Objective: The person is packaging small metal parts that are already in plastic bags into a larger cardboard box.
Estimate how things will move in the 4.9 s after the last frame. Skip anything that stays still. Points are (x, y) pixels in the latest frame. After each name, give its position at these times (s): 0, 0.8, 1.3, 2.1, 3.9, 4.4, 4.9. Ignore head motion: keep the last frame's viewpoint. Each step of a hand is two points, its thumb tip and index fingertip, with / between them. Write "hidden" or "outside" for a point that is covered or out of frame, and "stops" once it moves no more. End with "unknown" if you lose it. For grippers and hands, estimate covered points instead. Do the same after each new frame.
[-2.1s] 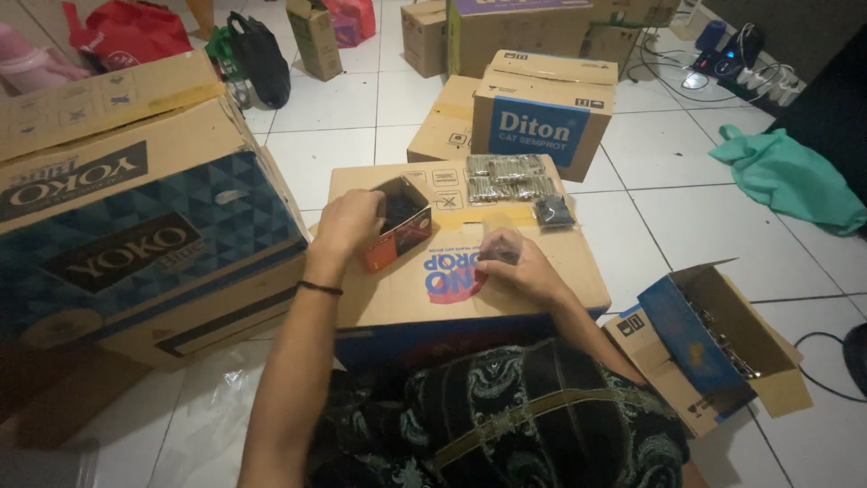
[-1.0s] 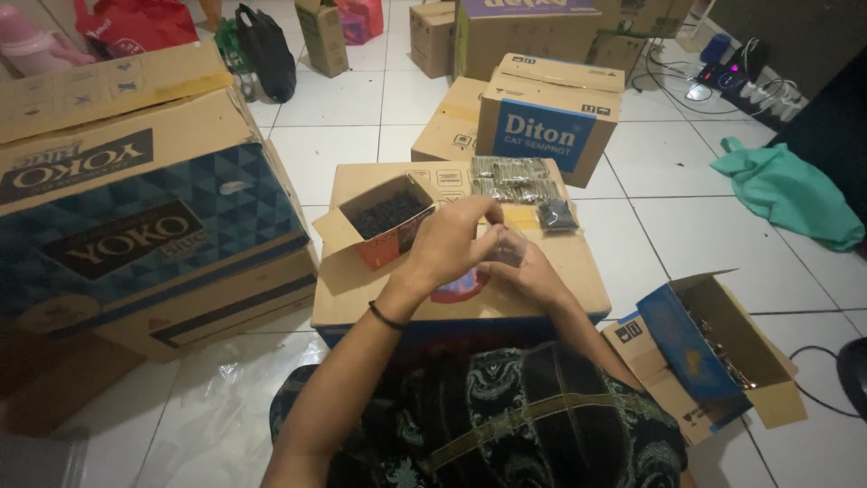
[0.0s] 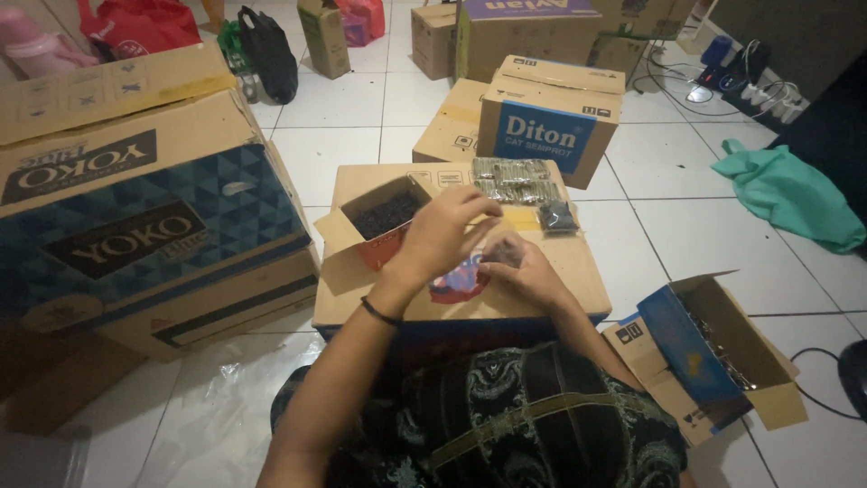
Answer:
small clear plastic bag of black screws: (504, 249) (503, 248) (503, 248) (504, 246) (521, 255) (513, 251) (509, 252)
left hand: (494, 225)/(499, 217) (399, 214)/(397, 210) (397, 196)/(393, 194) (475, 204)/(482, 195) unknown
right hand: (479, 271)/(483, 253) (481, 271)/(484, 254) (480, 273)/(483, 256) (477, 270)/(481, 251) (496, 275)/(500, 257) (491, 272)/(494, 257) (491, 271)/(494, 259)

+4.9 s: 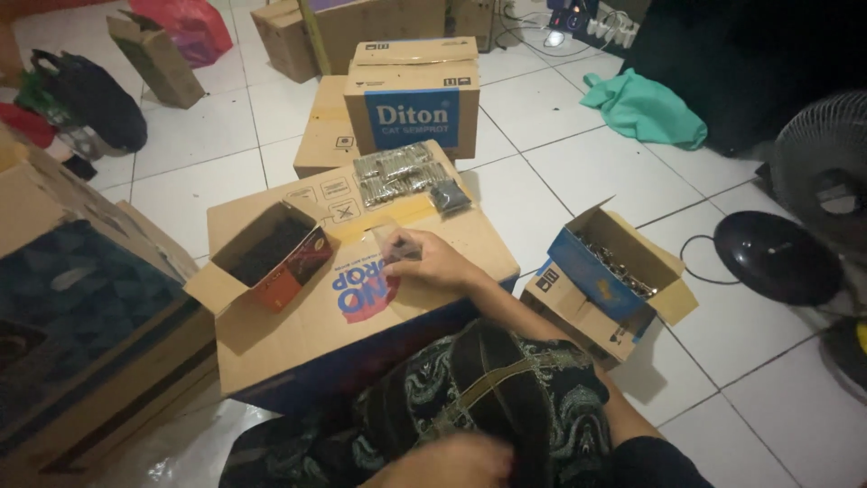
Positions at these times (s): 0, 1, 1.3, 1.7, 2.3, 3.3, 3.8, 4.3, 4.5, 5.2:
small clear plastic bag of black screws: (398, 247) (406, 238) (400, 251) (402, 251) (403, 251) (403, 249) (397, 255) (404, 281) (409, 267) (409, 250)
left hand: outside/(520, 458) (328, 325)/(326, 302) (275, 243)/(274, 234) (279, 250)/(278, 234) (275, 236)/(272, 230) (361, 248)/(360, 242) (356, 265)/(360, 265) (376, 272)/(377, 279) (390, 266)/(381, 279) (391, 278)/(373, 292)
right hand: (385, 271)/(387, 258) (389, 268)/(387, 250) (384, 282)/(382, 263) (385, 281)/(384, 262) (384, 281)/(385, 264) (387, 281)/(386, 263) (381, 284)/(383, 265) (399, 300)/(401, 280) (402, 289)/(406, 269) (392, 280)/(395, 262)

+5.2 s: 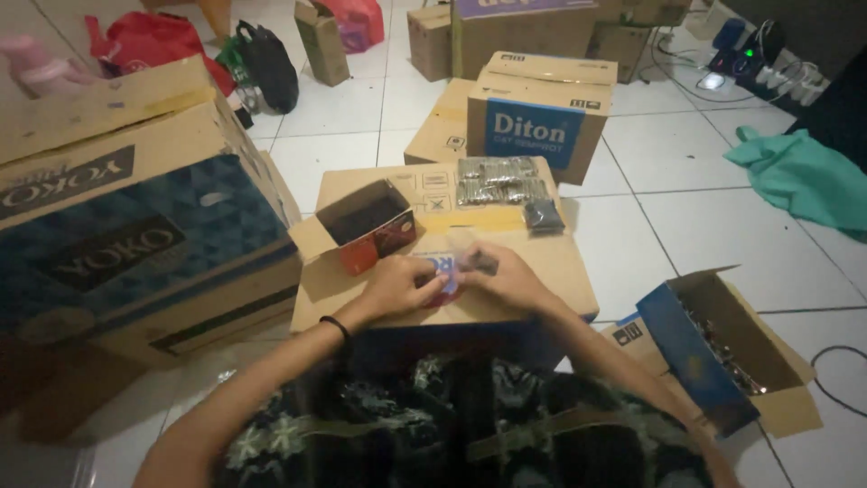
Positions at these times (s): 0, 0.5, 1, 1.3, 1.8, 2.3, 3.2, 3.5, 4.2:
small clear plastic bag of black screws: (473, 258) (452, 207) (455, 235) (446, 229) (445, 229) (447, 227) (461, 254) (463, 253) (459, 263)
small open red carton of black screws: (366, 226) (366, 226) (366, 226) (366, 226) (366, 226) (366, 226) (366, 226) (385, 222) (385, 236)
left hand: (448, 280)/(428, 288) (437, 279)/(427, 285) (399, 205)/(396, 202) (380, 216)/(382, 207) (371, 219)/(376, 213) (379, 207)/(384, 197) (437, 203)/(443, 194) (377, 202)/(377, 196) (381, 240)/(389, 232)
right hand: (448, 282)/(457, 266) (441, 244)/(441, 219) (435, 258)/(438, 236) (435, 259)/(436, 234) (434, 256)/(435, 232) (435, 255)/(434, 234) (453, 278)/(445, 259) (450, 285)/(443, 265) (448, 292)/(443, 266)

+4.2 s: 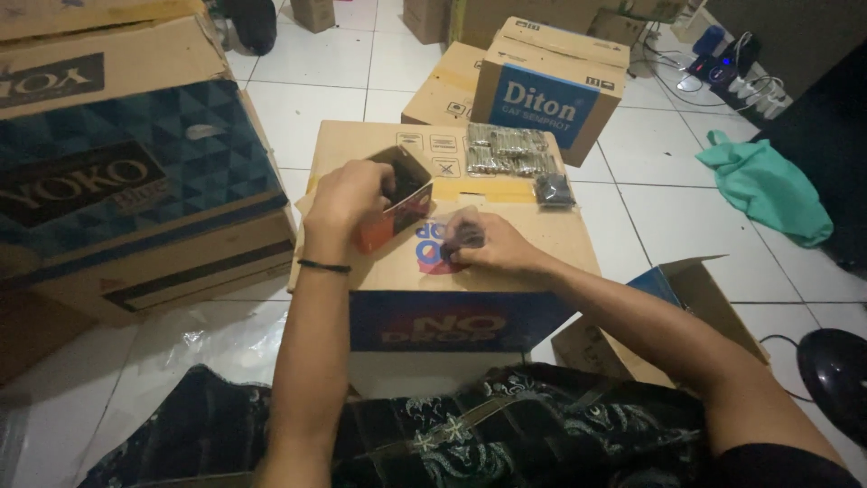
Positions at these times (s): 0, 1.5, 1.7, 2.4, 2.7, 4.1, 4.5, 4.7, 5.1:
small open red carton of black screws: (396, 198) (364, 213) stops
left hand: (382, 203)/(392, 195) (452, 228)/(459, 225) (459, 220)/(464, 217) (381, 211)/(390, 208) (379, 211)/(390, 208) (380, 212)/(386, 211) (385, 215)/(382, 212) (384, 205)/(378, 207) (380, 191)/(383, 181)

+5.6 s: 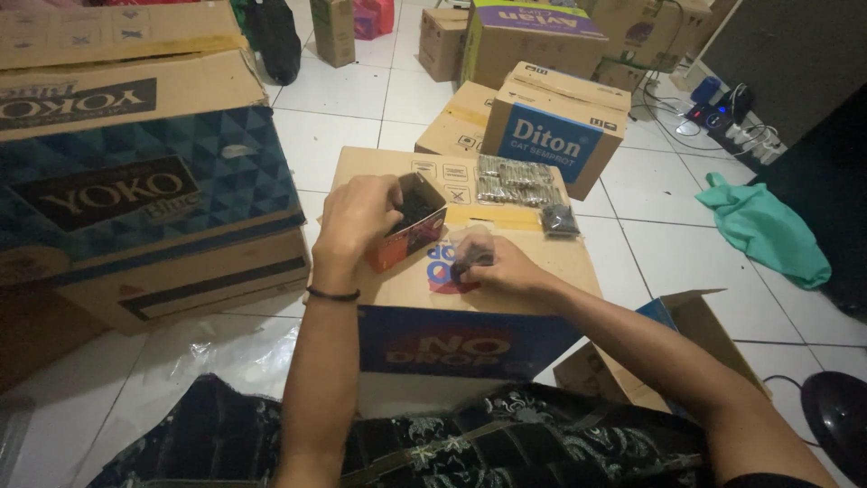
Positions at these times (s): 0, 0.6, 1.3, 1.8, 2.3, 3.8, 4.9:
left hand: (396, 215)/(398, 206) (465, 249)/(469, 239) (467, 244)/(475, 243) (390, 228)/(396, 222) (389, 231)/(386, 228) (391, 232)/(396, 233) (395, 219)/(379, 219)

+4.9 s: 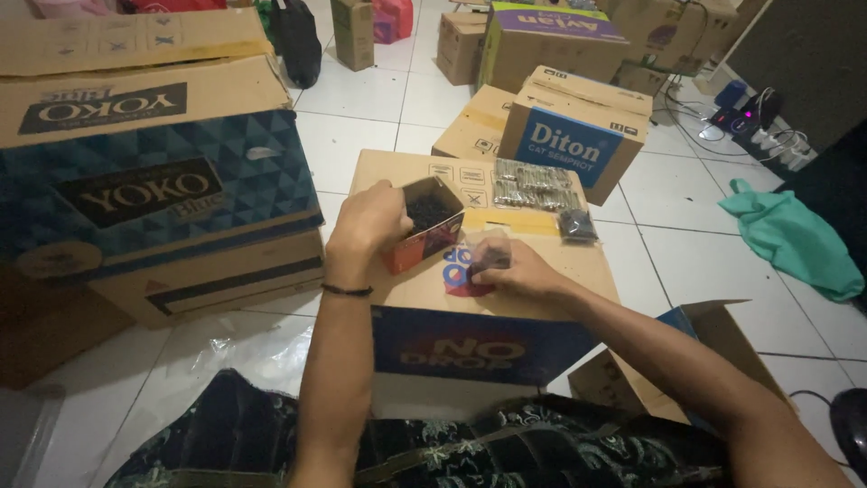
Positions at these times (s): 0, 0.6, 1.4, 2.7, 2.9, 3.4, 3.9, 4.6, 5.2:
left hand: (411, 221)/(394, 220) (486, 236)/(483, 233) (484, 242)/(481, 235) (488, 224)/(483, 223) (486, 223)/(479, 223) (488, 224)/(483, 223) (493, 224)/(488, 224) (485, 220)/(486, 225) (496, 239)/(491, 230)

